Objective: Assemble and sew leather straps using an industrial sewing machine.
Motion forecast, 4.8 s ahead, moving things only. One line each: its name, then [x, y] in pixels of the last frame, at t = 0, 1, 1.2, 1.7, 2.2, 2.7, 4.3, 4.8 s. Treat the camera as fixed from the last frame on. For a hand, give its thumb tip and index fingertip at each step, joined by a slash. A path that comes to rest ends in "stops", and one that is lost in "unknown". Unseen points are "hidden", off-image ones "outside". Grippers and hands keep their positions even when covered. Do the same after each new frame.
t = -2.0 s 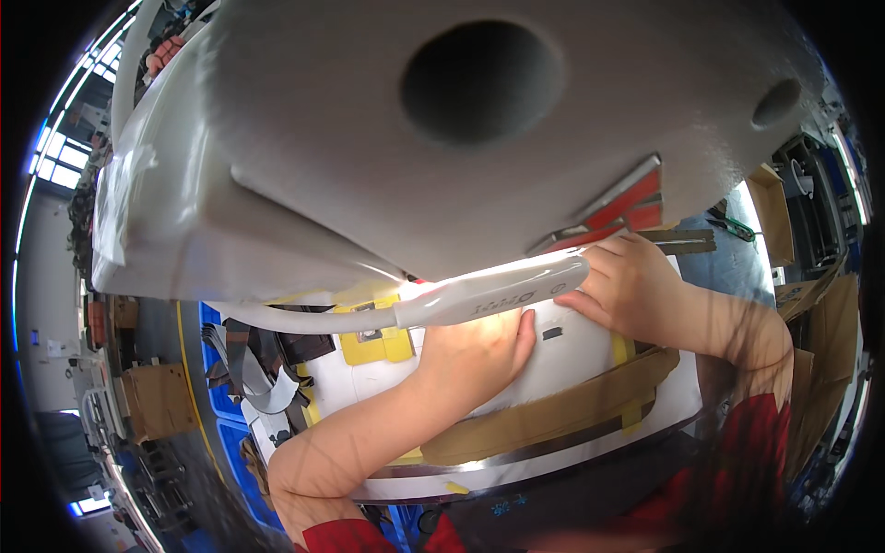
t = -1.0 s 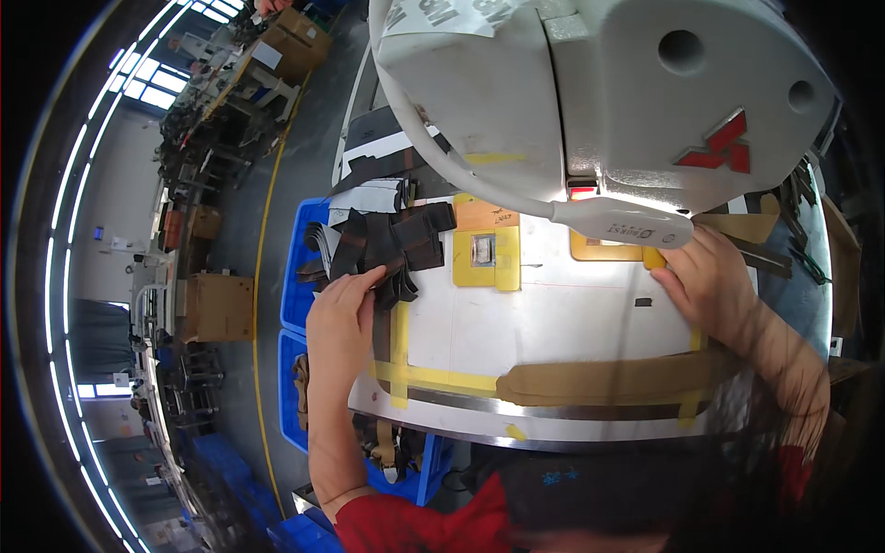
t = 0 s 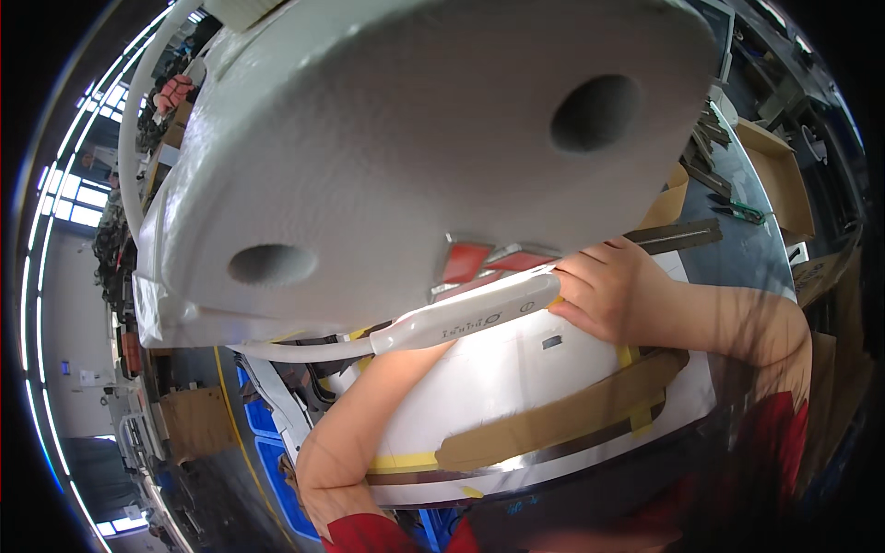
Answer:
tan leather strap: [666, 205] hidden hidden hidden hidden hidden [631, 287] [570, 321]
dark olive zipper strip: [671, 236] [675, 239] [677, 237] [675, 235] [674, 235] [679, 211] [645, 272] [621, 285]
black strip with gray backing: hidden hidden hidden hidden hidden hidden [778, 197] [738, 228]
left hand: [510, 283]/[501, 251] [525, 331]/[507, 311] [522, 335]/[512, 295] [518, 336]/[511, 294] [519, 336]/[509, 295] [511, 309]/[505, 290] [529, 339]/[514, 334] [547, 339]/[533, 337]
right hand: [563, 312]/[548, 274] [562, 312]/[550, 275] [558, 314]/[547, 279] [561, 312]/[546, 270] [562, 312]/[548, 270] [553, 292]/[533, 246] [749, 185]/[739, 213] [583, 321]/[575, 297]

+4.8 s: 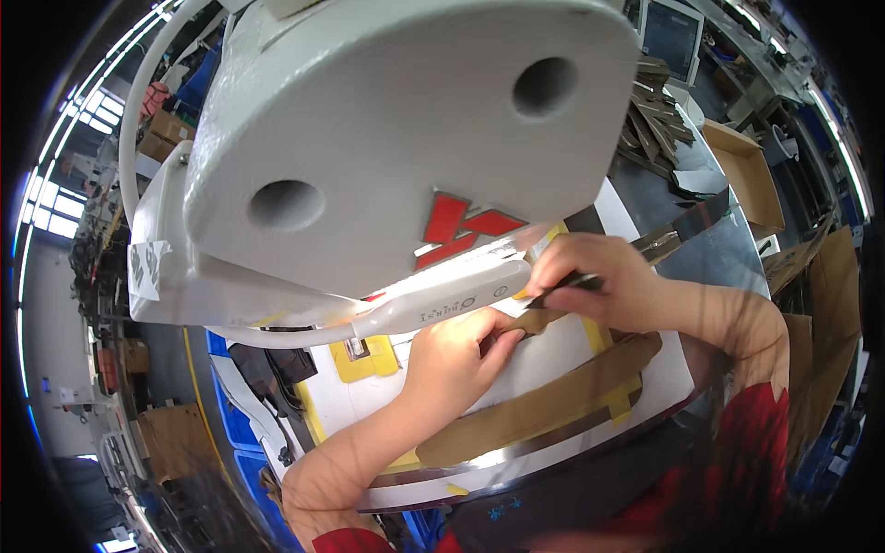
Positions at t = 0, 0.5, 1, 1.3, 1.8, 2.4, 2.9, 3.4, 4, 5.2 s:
tan leather strap: [539, 318] [543, 251] [543, 258] [544, 263] [544, 270] [545, 271] hidden hidden hidden hidden
dark olive zipper strip: [588, 278] [560, 244] [565, 246] [568, 247] [573, 249] [570, 248] [651, 218] [644, 220] [650, 223] hidden
black strip with gray backing: [701, 216] [703, 226] [696, 219] [699, 219] [703, 206] [702, 198] [698, 205] [698, 205] [690, 206] hidden
left hand: [517, 336]/[503, 334] [518, 337]/[521, 297] [523, 349]/[515, 294] [521, 338]/[504, 287] [530, 335]/[506, 279] [522, 332]/[499, 275] [524, 329]/[490, 282] [517, 332]/[494, 283] [516, 328]/[493, 300] [671, 303]/[681, 305]
right hand: [551, 314]/[542, 291] [536, 258]/[541, 234] [533, 256]/[537, 235] [539, 245]/[544, 223] [553, 249]/[549, 231] [558, 247]/[560, 236] [528, 253]/[533, 236] [528, 253]/[532, 233] [538, 261]/[532, 240] [525, 268]/[507, 258]

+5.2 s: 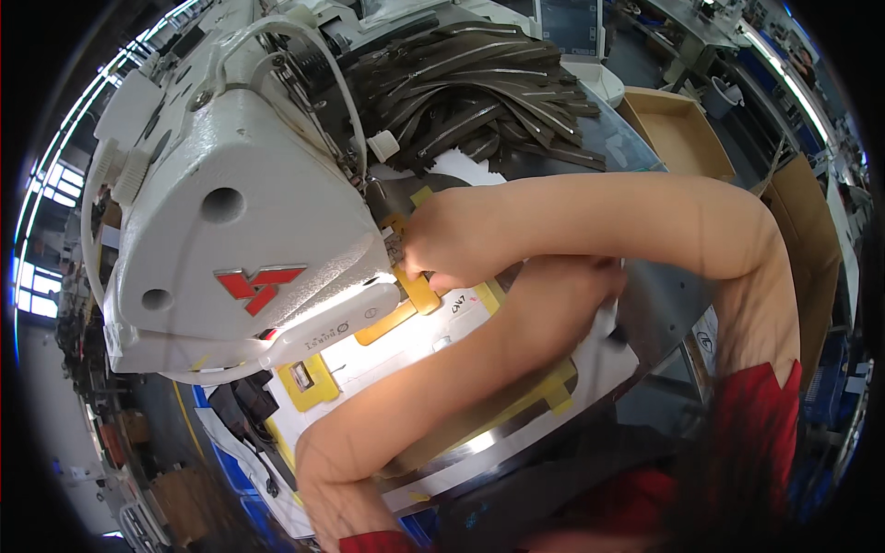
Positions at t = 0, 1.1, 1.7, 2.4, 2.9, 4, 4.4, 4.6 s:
tan leather strap: hidden [436, 340] [418, 369] [455, 355] [457, 347] [455, 350] [443, 336] [439, 334]
black strip with gray backing: hidden [366, 458] [330, 481] [392, 383] [404, 406] [410, 405] [407, 386] [393, 386]
left hand: [597, 285]/[607, 285] [348, 500]/[334, 478] [264, 490]/[263, 488] [387, 329]/[379, 312] [417, 341]/[404, 310] [428, 343]/[410, 299] [418, 337]/[401, 310] [404, 332]/[399, 313]
right hand: [437, 282]/[423, 276] [453, 282]/[440, 274] [459, 276]/[431, 270] [446, 325]/[422, 293] [453, 309]/[436, 284] [453, 316]/[431, 283] [442, 298]/[410, 268] [438, 296]/[403, 267]

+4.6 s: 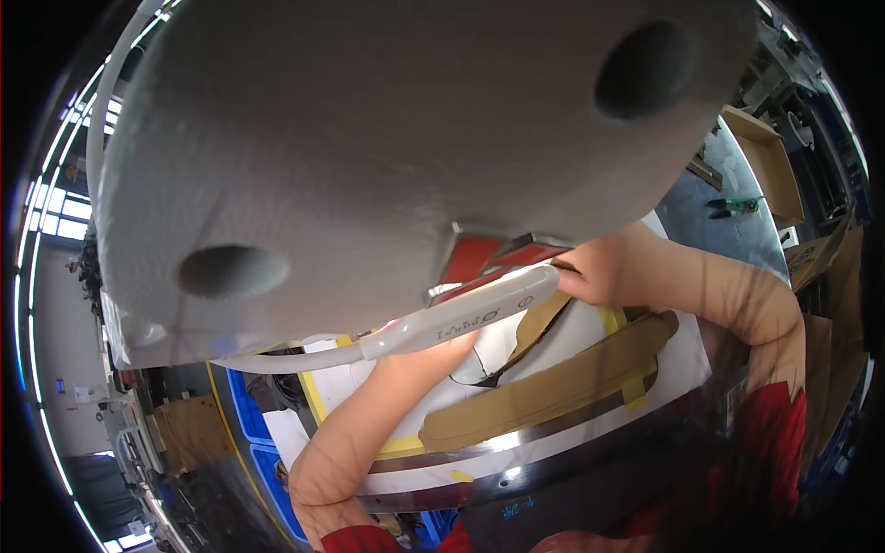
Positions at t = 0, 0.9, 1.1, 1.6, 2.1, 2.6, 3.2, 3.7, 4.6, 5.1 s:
tan leather strap: [539, 321] [291, 526] hidden hidden hidden hidden hidden hidden hidden hidden
green thread snips: [733, 206] [733, 206] [733, 206] [739, 157] [739, 122] hidden hidden hidden hidden hidden
tan leather strap: [550, 391] [550, 391] [550, 391] [582, 388] [551, 373] [592, 364] [597, 296] [665, 224] [597, 229] [610, 223]
left hand: [499, 311]/[494, 287] outside [297, 514]/[277, 501] [573, 416]/[573, 390] [536, 398]/[537, 384] [597, 380]/[597, 358] [542, 333]/[535, 324] [544, 347]/[549, 290] [538, 339]/[518, 281] [539, 334]/[520, 276]
right hand: [546, 279]/[517, 239] [620, 393]/[619, 389] [610, 391]/[615, 389] [679, 251]/[680, 223] [739, 132]/[742, 126] [657, 280]/[619, 256] [633, 251]/[640, 236] [544, 243]/[547, 231] [645, 195]/[666, 181] [580, 108]/[582, 100]

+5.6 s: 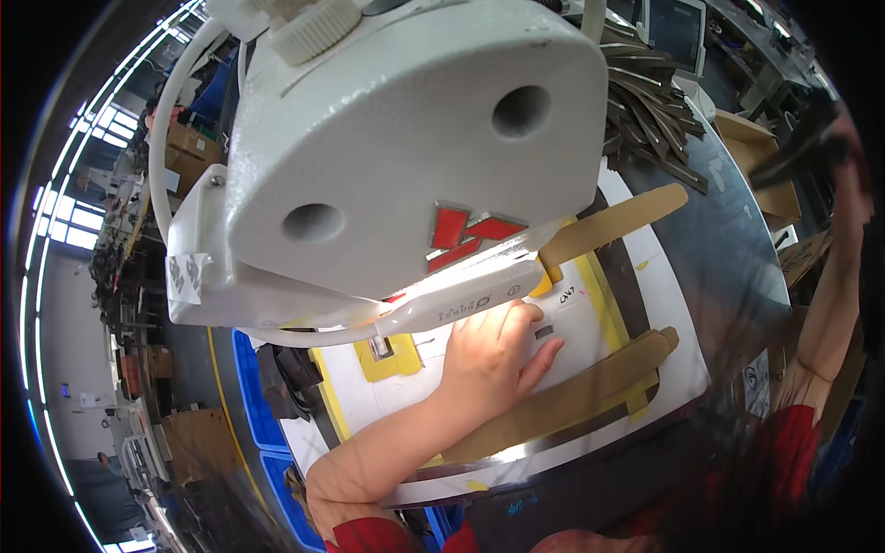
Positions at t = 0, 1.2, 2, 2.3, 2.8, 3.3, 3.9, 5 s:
tan leather strap: [597, 231] hidden hidden hidden [631, 204] stops
dark olive zipper strip: [791, 155] [660, 228] [650, 225] [652, 228] [646, 234] stops
left hand: [539, 343]/[521, 309] [506, 323]/[502, 295] [504, 332]/[501, 297] [502, 334]/[498, 298] [282, 298]/[274, 294] [314, 317]/[315, 307] [460, 308]/[455, 291] [500, 330]/[496, 298]
right hand: [761, 169]/[760, 164] [553, 269]/[549, 260] [552, 299]/[535, 270] [553, 304]/[533, 272] [554, 298]/[550, 278] [550, 298]/[544, 274] [536, 309]/[515, 279] [544, 307]/[528, 273]

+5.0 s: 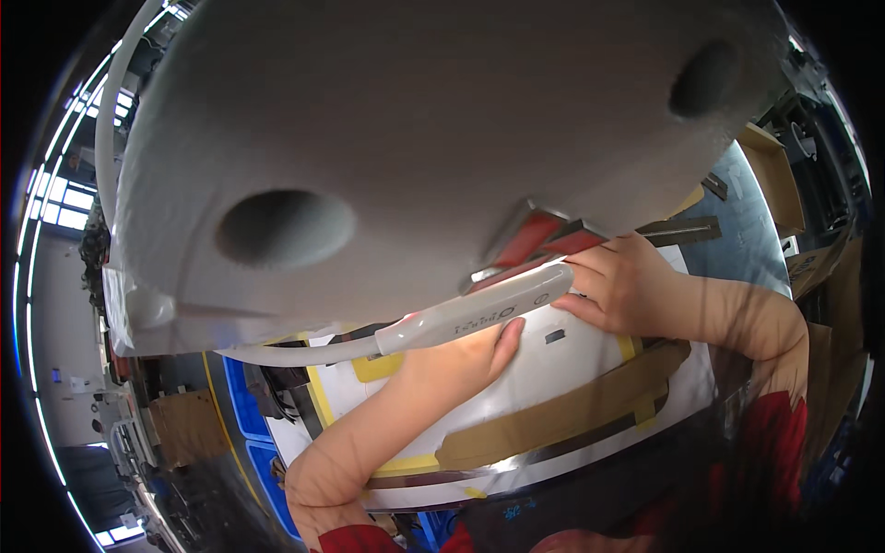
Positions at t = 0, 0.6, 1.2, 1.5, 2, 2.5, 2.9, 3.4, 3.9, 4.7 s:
black strip with gray backing: hidden hidden [354, 373] [493, 313] [364, 352] [524, 331] [527, 332] [504, 322] hidden hidden
left hand: [515, 325]/[514, 290] [506, 322]/[507, 290] [458, 291]/[449, 275] [462, 317]/[449, 297] [474, 286]/[465, 275] [519, 301]/[511, 279] [519, 302]/[513, 282] [503, 317]/[477, 288] [484, 317]/[466, 288] [500, 322]/[500, 290]
right hand: [565, 303]/[553, 266] [563, 302]/[548, 273] [562, 304]/[542, 268] [563, 302]/[543, 267] [563, 299]/[587, 278] [578, 295]/[586, 274] [577, 294]/[584, 274] [570, 300]/[558, 264] [564, 302]/[555, 268] [559, 305]/[542, 270]

